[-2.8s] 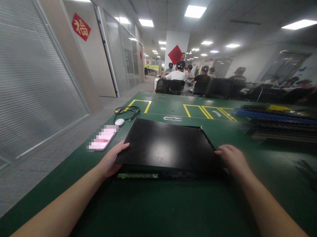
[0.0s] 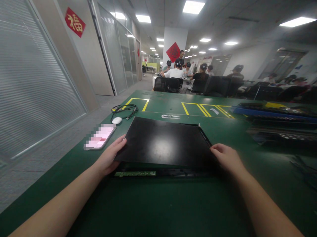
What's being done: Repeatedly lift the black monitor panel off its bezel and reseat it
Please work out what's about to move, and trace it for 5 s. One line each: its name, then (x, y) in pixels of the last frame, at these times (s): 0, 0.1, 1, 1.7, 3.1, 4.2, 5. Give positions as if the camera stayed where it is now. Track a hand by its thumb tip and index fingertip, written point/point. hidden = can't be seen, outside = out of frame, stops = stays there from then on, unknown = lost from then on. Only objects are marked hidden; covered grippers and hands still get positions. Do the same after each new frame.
left hand: (130, 140)/(133, 134) (131, 140)/(133, 134) (130, 141)/(134, 134) (132, 142)/(133, 133) (129, 145)/(130, 133) (129, 144)/(131, 137) (130, 147)/(130, 139)
right hand: (212, 149)/(210, 151) (212, 149)/(210, 151) (216, 150)/(212, 148) (217, 156)/(209, 150) stops

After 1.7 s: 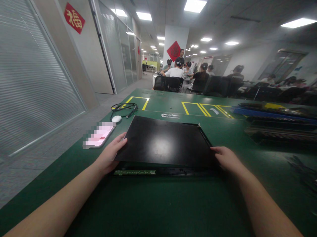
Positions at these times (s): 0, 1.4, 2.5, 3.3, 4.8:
left hand: (131, 140)/(133, 132) (129, 143)/(129, 132) (129, 143)/(130, 135) (130, 145)/(129, 138) (131, 150)/(130, 140)

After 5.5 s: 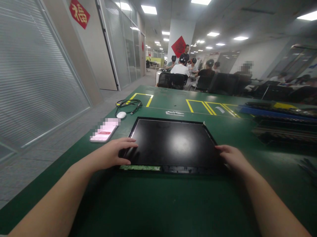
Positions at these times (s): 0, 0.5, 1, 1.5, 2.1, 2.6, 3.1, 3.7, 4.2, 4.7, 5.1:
left hand: (129, 162)/(139, 146) (129, 160)/(140, 151) (132, 160)/(141, 148) (134, 159)/(135, 141) (127, 148)/(134, 141) (126, 148)/(134, 141) (126, 148)/(135, 143) (125, 148)/(134, 145) (125, 148)/(134, 143) (129, 144)/(134, 140) (127, 143)/(135, 140)
right hand: (221, 156)/(214, 148) (220, 156)/(213, 147) (220, 154)/(214, 148) (215, 164)/(213, 146) (215, 166)/(213, 145) (217, 166)/(215, 142) unknown

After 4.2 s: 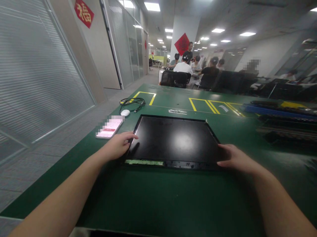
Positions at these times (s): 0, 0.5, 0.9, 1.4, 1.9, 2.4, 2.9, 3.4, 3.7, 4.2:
left hand: (129, 144)/(137, 140) (133, 141)/(138, 137) (131, 140)/(139, 137) (131, 140)/(138, 135) (132, 140)/(138, 130) (132, 134)/(132, 127) (136, 136)/(134, 127) (133, 133)/(137, 129) (139, 138)/(138, 127) (139, 136)/(141, 124)
right hand: (218, 162)/(217, 145) (222, 152)/(216, 145) (222, 152)/(216, 146) (221, 150)/(215, 147) (222, 150)/(216, 146) (220, 150)/(215, 148) stops

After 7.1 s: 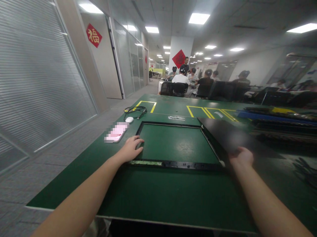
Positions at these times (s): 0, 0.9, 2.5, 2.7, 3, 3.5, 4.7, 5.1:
black monitor panel: (234, 136) (233, 135) (184, 134) (182, 134) (169, 133) (168, 133) (173, 137) (173, 138)
left hand: (143, 148)/(144, 143) (142, 148)/(144, 143) (136, 131)/(140, 132) (134, 133)/(137, 130) (129, 130)/(130, 126) (131, 131)/(134, 126) (139, 136)/(141, 133) (140, 137)/(141, 133)
right hand: (235, 146)/(240, 147) (233, 148)/(238, 145) (229, 145)/(231, 142) (223, 145)/(222, 142) (217, 145)/(210, 139) (217, 144)/(216, 141) (219, 144)/(220, 145) (219, 144)/(219, 145)

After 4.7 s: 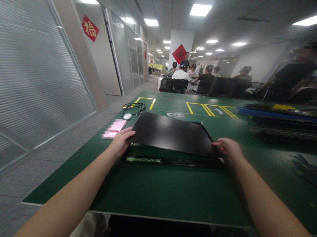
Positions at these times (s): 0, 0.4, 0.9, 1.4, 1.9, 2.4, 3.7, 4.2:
right hand: (218, 141)/(218, 142) (218, 141)/(217, 142) (215, 143)/(214, 143) stops

